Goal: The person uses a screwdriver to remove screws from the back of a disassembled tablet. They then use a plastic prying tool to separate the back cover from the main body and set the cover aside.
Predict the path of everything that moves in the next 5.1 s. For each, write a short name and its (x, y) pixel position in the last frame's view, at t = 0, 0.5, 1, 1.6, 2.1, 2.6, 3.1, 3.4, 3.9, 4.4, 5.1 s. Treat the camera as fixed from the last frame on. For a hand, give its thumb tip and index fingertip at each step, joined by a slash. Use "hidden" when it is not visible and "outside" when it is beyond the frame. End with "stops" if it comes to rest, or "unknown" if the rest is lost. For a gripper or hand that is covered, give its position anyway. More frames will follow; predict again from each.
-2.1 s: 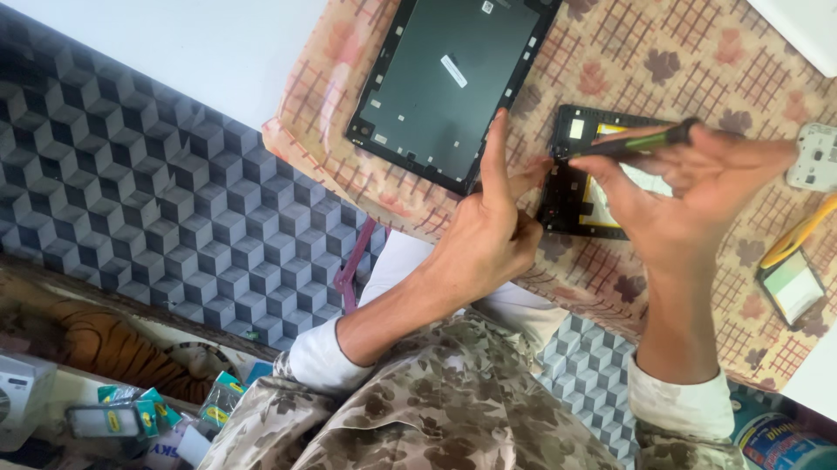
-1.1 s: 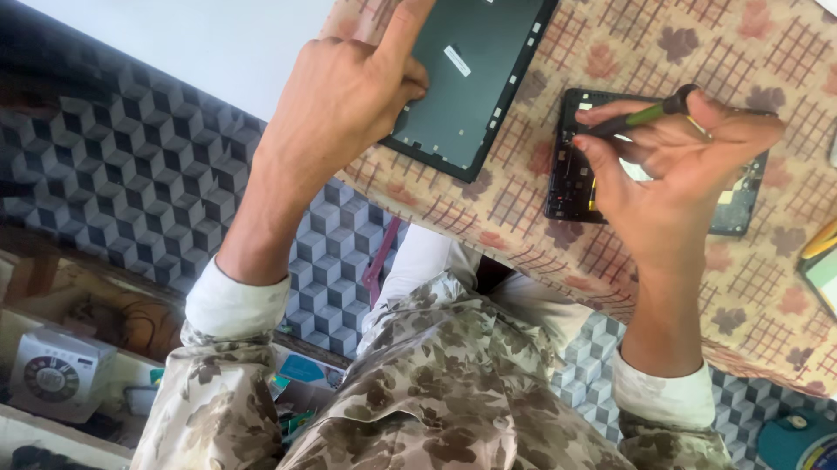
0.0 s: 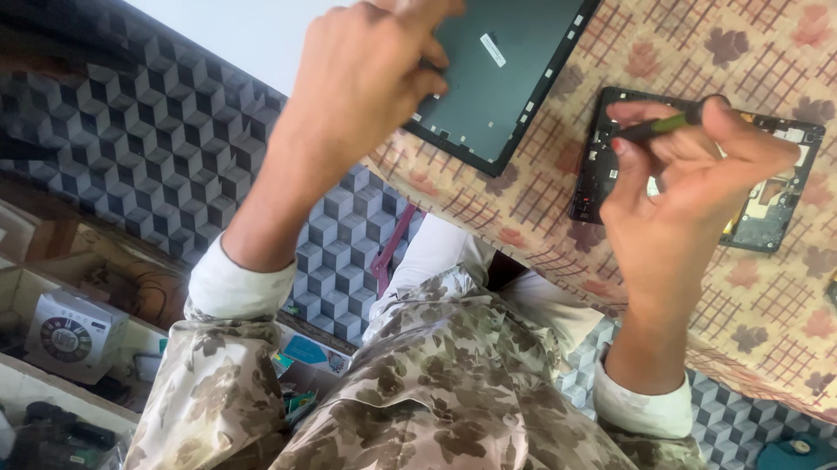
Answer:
green and black precision screwdriver: (662, 125) (685, 123) (651, 143) (778, 253) (762, 278) (725, 289) (723, 290) (699, 289) (680, 293) (708, 281) (720, 197)
left hand: (441, 74)/(448, 27) (458, 76)/(480, 42) (529, 229)/(521, 170) (592, 237)/(611, 214) (625, 244)/(635, 244) (608, 222)/(618, 209) (608, 222)/(618, 211) (609, 217)/(620, 206) (611, 209)/(620, 199) (627, 218)/(632, 181) (580, 214)/(550, 108)
right hand: (631, 136)/(713, 124) (635, 135)/(757, 125) (610, 143)/(703, 125) (733, 244)/outside (735, 274)/outside (712, 280)/(791, 310) (710, 283)/(776, 311) (691, 282)/(747, 317) (670, 285)/(716, 315) (699, 278)/(736, 300) (696, 179)/(759, 214)

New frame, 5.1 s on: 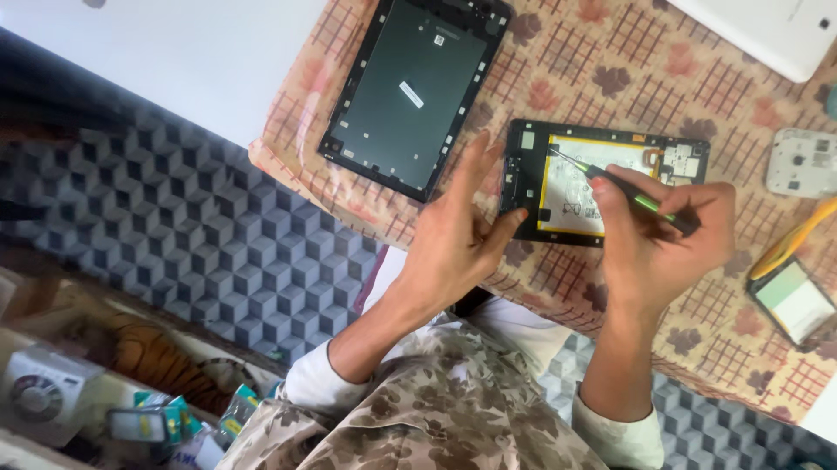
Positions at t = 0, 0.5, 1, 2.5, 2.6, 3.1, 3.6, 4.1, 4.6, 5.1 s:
green and black precision screwdriver: (628, 191) (587, 155) (590, 151) (599, 70) (592, 72) (595, 71) (583, 79) (583, 81) (588, 81) (593, 83)
left hand: (516, 218)/(475, 129) (522, 221)/(474, 121) (524, 221)/(475, 121) (522, 215)/(484, 119) (524, 215)/(486, 119) (523, 214)/(486, 122) (520, 213)/(483, 120) (513, 205)/(470, 112) (533, 202)/(500, 107) (522, 194)/(479, 96)
right hand: (606, 177)/(661, 202) (572, 143)/(616, 164) (575, 141)/(617, 163) (587, 79)/(653, 37) (580, 81)/(645, 39) (587, 84)/(684, 41) (568, 82)/(641, 38) (571, 86)/(643, 44) (568, 85)/(647, 47) (575, 90)/(665, 49)

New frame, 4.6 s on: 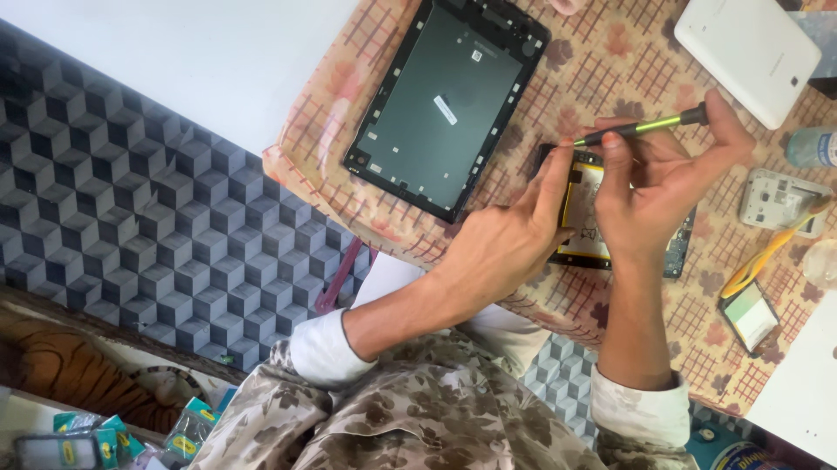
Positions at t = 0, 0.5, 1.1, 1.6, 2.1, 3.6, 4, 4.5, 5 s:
green and black precision screwdriver: (636, 128) (637, 129) (647, 139) (649, 153) (649, 161) (648, 342) (663, 351) (676, 319) (684, 272)
left hand: (565, 231)/(551, 142) (556, 223)/(535, 131) (553, 202)/(515, 111) (546, 198)/(509, 100) (550, 198)/(512, 105) (589, 289)/(590, 274) (594, 282)/(595, 276) (596, 279)/(603, 274) (549, 226)/(549, 181)
right hand: (611, 127)/(700, 108) (613, 130)/(713, 111) (624, 147)/(731, 127) (628, 159)/(718, 133) (628, 169)/(712, 144) (616, 328)/(663, 333) (641, 344)/(682, 345) (682, 327)/(713, 333) (670, 259)/(725, 284)

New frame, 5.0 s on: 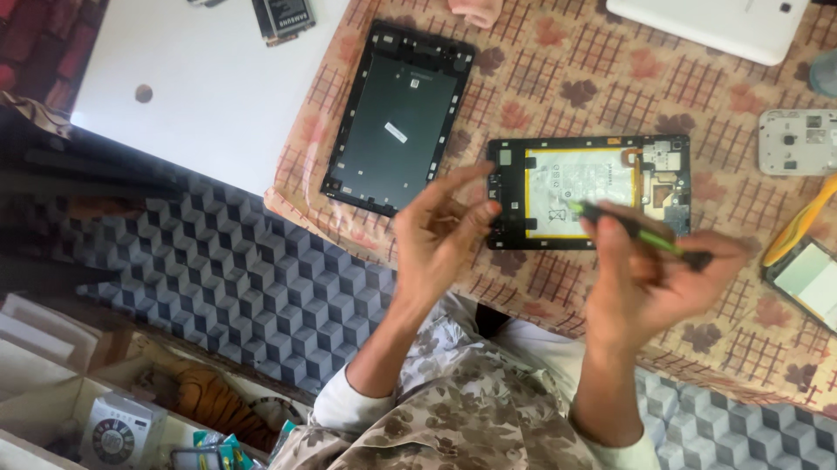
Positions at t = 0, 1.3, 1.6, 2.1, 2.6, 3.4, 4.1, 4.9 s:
green and black precision screwdriver: (634, 228) (541, 139) (536, 129) (536, 134) (543, 133) (529, 123) (546, 114) (547, 116)
left hand: (497, 207)/(491, 165) (500, 204)/(460, 138) stops
right hand: (619, 218)/(679, 233) (524, 133)/(567, 125) (521, 128)/(555, 111) (521, 137)/(558, 119) (527, 133)/(568, 118) (515, 129)/(558, 113) (535, 110)/(582, 97) (538, 114)/(580, 102)

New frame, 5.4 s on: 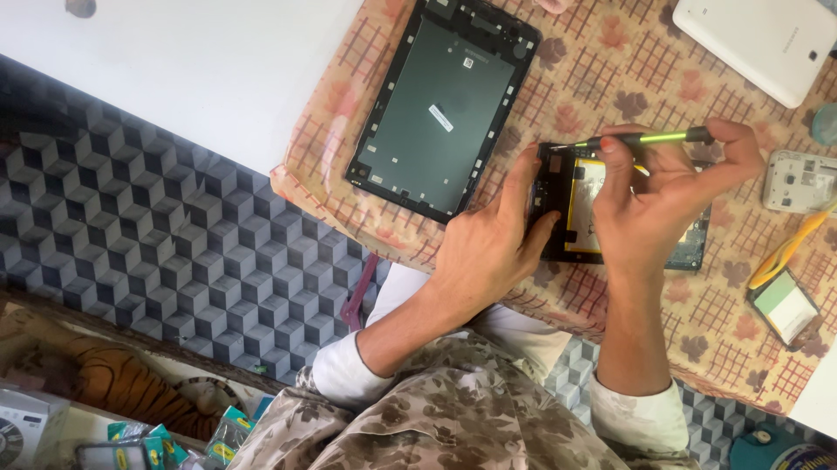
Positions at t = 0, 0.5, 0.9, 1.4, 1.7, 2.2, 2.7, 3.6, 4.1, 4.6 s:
green and black precision screwdriver: (636, 138) (637, 133) (635, 132) (645, 143) (658, 151) (662, 152) (668, 169) (650, 187) (663, 153) (636, 138)
left hand: (551, 218)/(522, 142) (551, 215)/(521, 141) (550, 216)/(520, 141) (549, 184)/(519, 100) (548, 182)/(527, 105) (558, 175)/(539, 110) (559, 181)/(526, 107) (549, 181)/(525, 110) (548, 178)/(508, 98) (529, 173)/(503, 97)
right hand: (615, 132)/(693, 132) (619, 119)/(709, 119) (619, 120)/(701, 119) (626, 135)/(715, 129) (650, 147)/(733, 133) (652, 145)/(737, 136) (651, 164)/(751, 163) (616, 182)/(720, 179) (633, 150)/(740, 139) (609, 140)/(694, 124)

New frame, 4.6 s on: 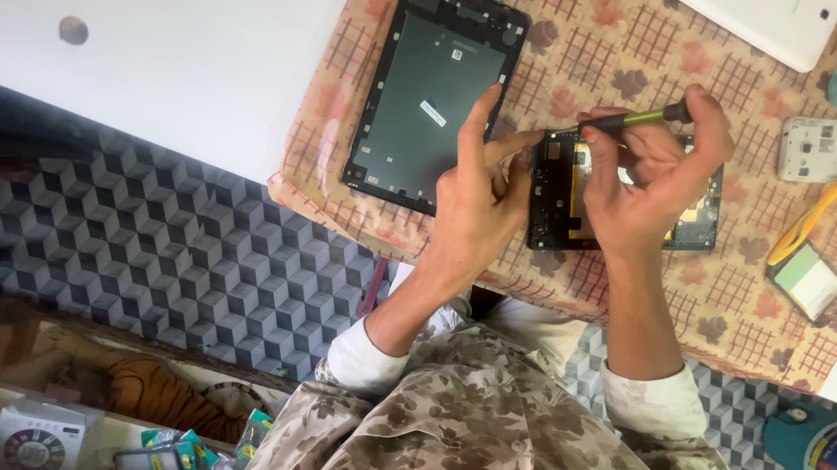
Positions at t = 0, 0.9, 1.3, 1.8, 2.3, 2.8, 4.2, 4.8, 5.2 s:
green and black precision screwdriver: (624, 120) (612, 120) (606, 121) (605, 118) (601, 94) (609, 90) (601, 101) (599, 84) (599, 79)
right hand: (598, 124)/(682, 102) (591, 122)/(675, 98) (586, 123)/(665, 96) (586, 124)/(664, 93) (571, 104)/(646, 61) (576, 96)/(654, 53) (576, 112)/(661, 77) (568, 95)/(649, 68) (566, 101)/(643, 56)

